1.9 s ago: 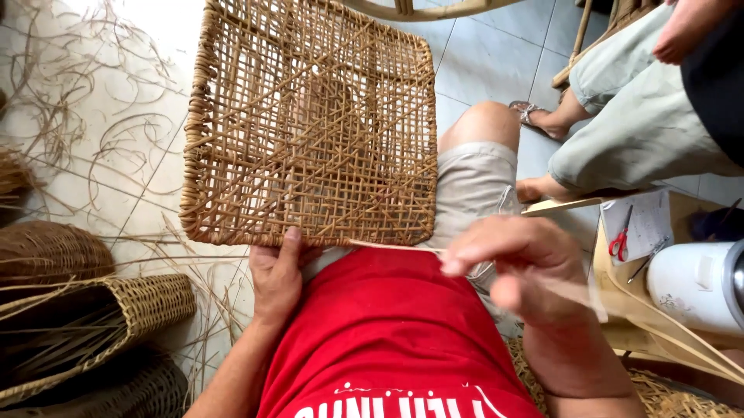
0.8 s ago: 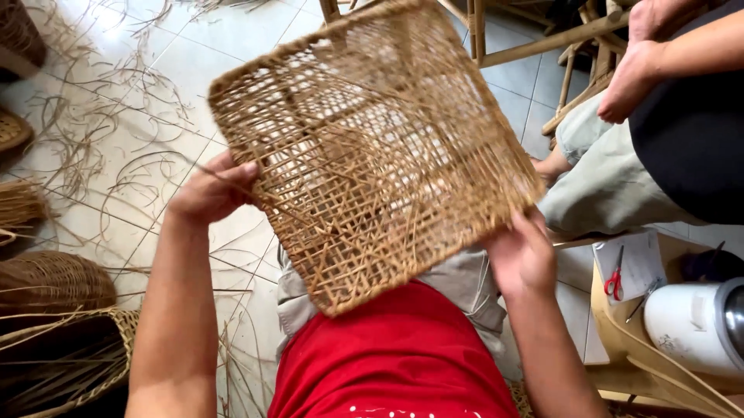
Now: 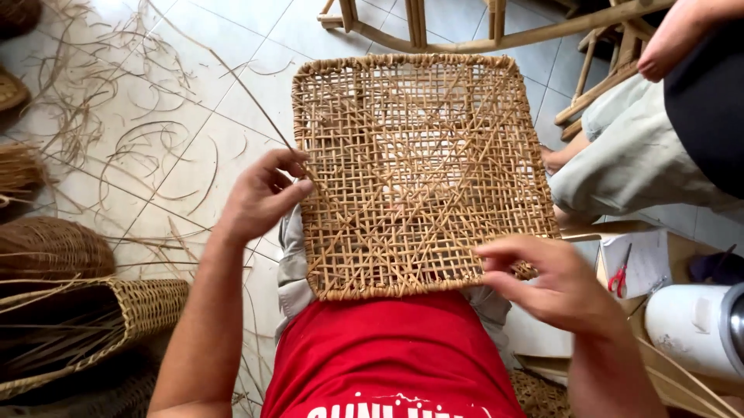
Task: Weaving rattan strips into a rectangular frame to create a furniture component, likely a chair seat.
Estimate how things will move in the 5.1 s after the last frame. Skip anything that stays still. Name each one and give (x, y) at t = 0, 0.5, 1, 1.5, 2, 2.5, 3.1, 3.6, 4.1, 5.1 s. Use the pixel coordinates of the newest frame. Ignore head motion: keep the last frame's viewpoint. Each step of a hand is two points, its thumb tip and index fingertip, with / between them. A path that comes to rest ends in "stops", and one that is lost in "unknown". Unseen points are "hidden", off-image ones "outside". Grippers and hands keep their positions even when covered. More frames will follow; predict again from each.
woven rattan seat frame: (418, 176) (405, 168) (405, 161) (411, 164) (411, 167) (424, 173) (424, 169) (424, 172) (426, 174) (413, 168)
thin rattan strip: (256, 102) (294, 311) (270, 309) (342, 275) (359, 317) (298, 312) (348, 233) (351, 253) (358, 262) (392, 200)
left hand: (310, 187)/(309, 158) (302, 272)/(301, 269) (226, 294)/(204, 283) (320, 288)/(324, 281) (326, 380)/(334, 372) (179, 334)/(196, 378) (342, 218)/(339, 214) (342, 211)/(342, 216) (339, 210)/(342, 195) (346, 251)/(355, 241)
right hand: (488, 284)/(476, 254) (315, 242)/(291, 219) (331, 337)/(330, 326) (374, 291)/(350, 283) (380, 263)/(352, 263) (309, 258)/(302, 252) (364, 251)/(347, 258) (351, 240)/(335, 232) (355, 229)/(345, 226) (375, 185)/(356, 186)

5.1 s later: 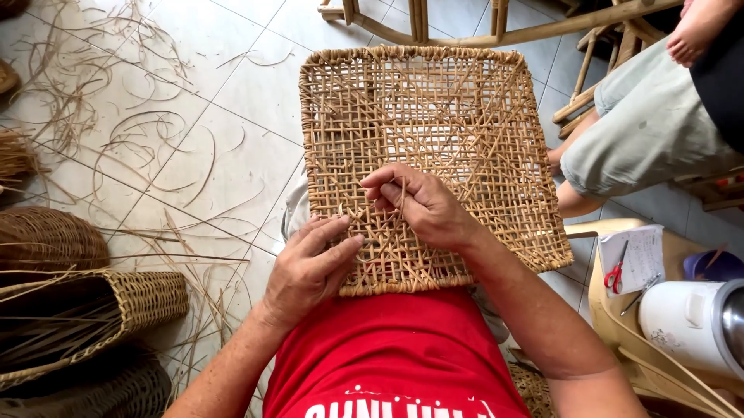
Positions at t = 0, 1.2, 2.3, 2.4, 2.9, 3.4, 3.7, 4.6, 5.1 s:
thin rattan strip: (401, 200) (377, 221) (379, 248) (383, 223) (359, 223) (350, 225) (356, 219) (374, 210) (386, 210)
left hand: (353, 250)/(363, 240) (340, 175)/(341, 180) (347, 243)/(359, 216) (352, 253)/(364, 224) (353, 263)/(365, 244) stops
right hand: (384, 185)/(365, 185) (364, 172)/(341, 159) (376, 186)/(360, 193) (375, 188)/(359, 196) (359, 190)/(355, 203) (350, 185)/(350, 202) (355, 187)/(356, 200) (367, 185)/(361, 197) (372, 183)/(360, 197)

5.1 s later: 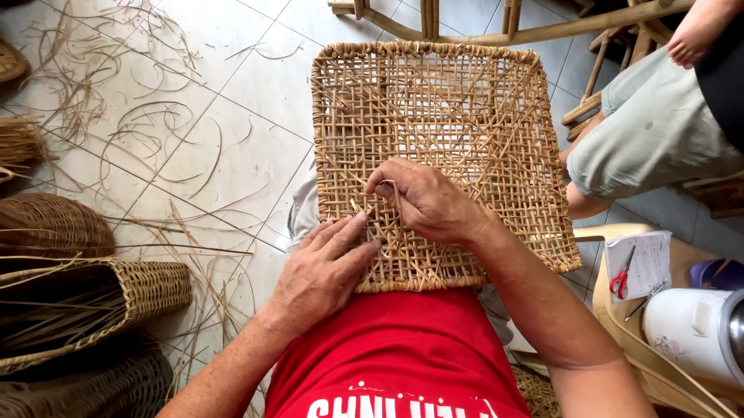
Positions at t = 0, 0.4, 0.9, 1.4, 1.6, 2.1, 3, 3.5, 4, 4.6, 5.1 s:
thin rattan strip: (398, 207) (399, 207) (399, 208) (380, 206) (371, 205) (355, 220) (348, 209) (347, 207) (381, 212) (383, 213) (377, 217)
left hand: (364, 260)/(379, 240) (364, 260)/(379, 240) (365, 260)/(378, 241) (364, 260)/(378, 241) (364, 260)/(378, 243) (366, 261)/(380, 242) (322, 188)/(324, 173) (330, 185)/(327, 181) (327, 165)/(334, 151) (323, 170)/(335, 165) (325, 179)/(327, 167)
right hand: (384, 180)/(372, 193) (384, 184)/(375, 197) (385, 186)/(375, 198) (373, 175)/(362, 189) (367, 170)/(362, 187) (346, 169)/(347, 184) (361, 174)/(358, 185) (365, 172)/(359, 184) (370, 168)/(355, 178) (365, 172)/(352, 180) (363, 168)/(350, 175)

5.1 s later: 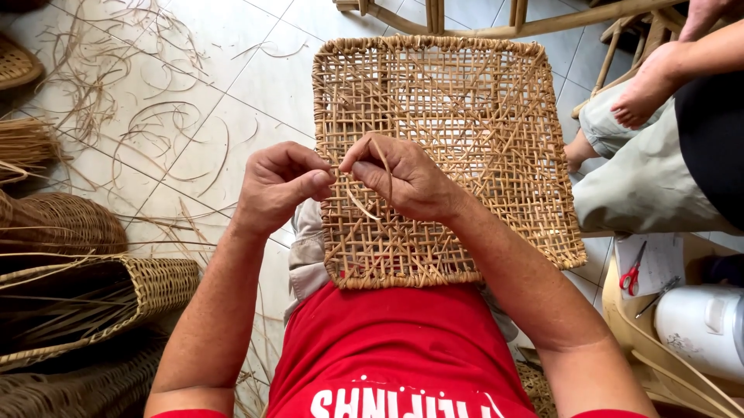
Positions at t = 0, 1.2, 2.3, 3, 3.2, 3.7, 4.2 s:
thin rattan strip: (374, 214) (361, 200) (358, 227) stops
left hand: (323, 177)/(324, 165) (371, 254)/(382, 218) (379, 263)/(393, 229) stops
right hand: (358, 164)/(346, 172) (366, 166)/(361, 175) (331, 159)/(336, 169) (330, 160)/(332, 169) stops

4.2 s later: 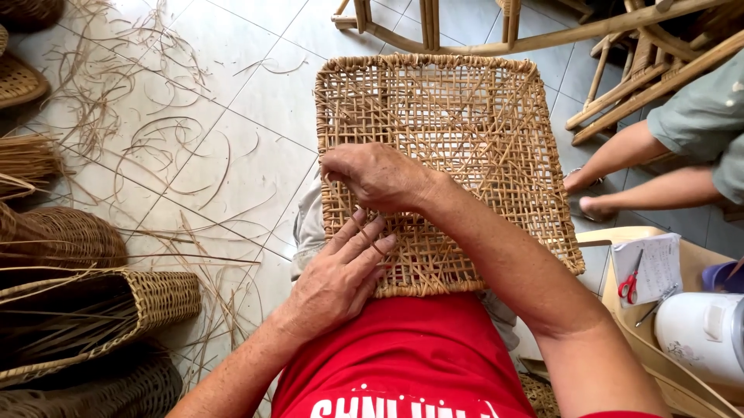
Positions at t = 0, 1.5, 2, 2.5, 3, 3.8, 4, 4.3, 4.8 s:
thin rattan strip: (360, 230) (357, 213) (343, 181) (336, 177) (334, 171) (333, 179) (316, 184) (276, 178) (267, 175)
left hand: (382, 268)/(397, 235) (331, 178)/(333, 156) (340, 158)/(335, 128) (337, 154)/(332, 131) (316, 155)/(318, 140) (325, 183)/(317, 186) (300, 184)/(292, 187) (216, 172)/(212, 179) (256, 205)/(248, 180)
right hand: (333, 168)/(333, 181) (373, 178)/(366, 191) (368, 181)/(364, 187) (368, 177)/(362, 188) (361, 180)/(356, 189) (353, 180)/(351, 190) (349, 177)/(346, 186) (346, 182)/(344, 187) (360, 193)/(336, 164)

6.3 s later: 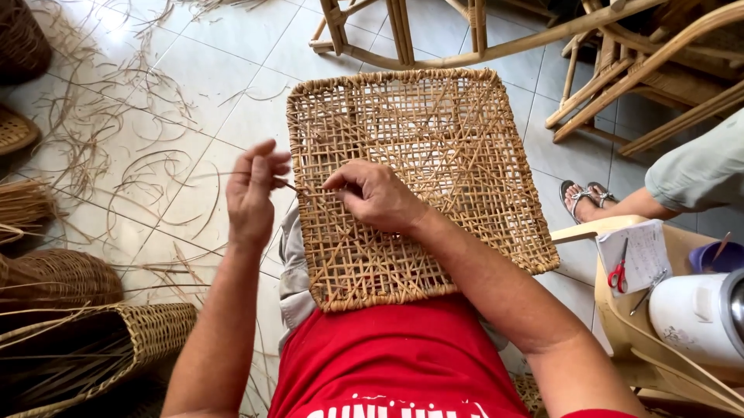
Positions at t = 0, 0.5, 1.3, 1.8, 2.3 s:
thin rattan strip: (279, 182) (237, 112) (245, 176) (216, 145) (289, 180)
left hand: (251, 155)/(267, 142) (254, 127)/(277, 161) (287, 169)/(293, 174) (277, 165)/(291, 175) (296, 177)/(296, 182)
right hand: (340, 195)/(328, 193) (325, 214)/(332, 207) (336, 207)/(331, 209) (328, 212)/(326, 217) (349, 189)/(330, 192)

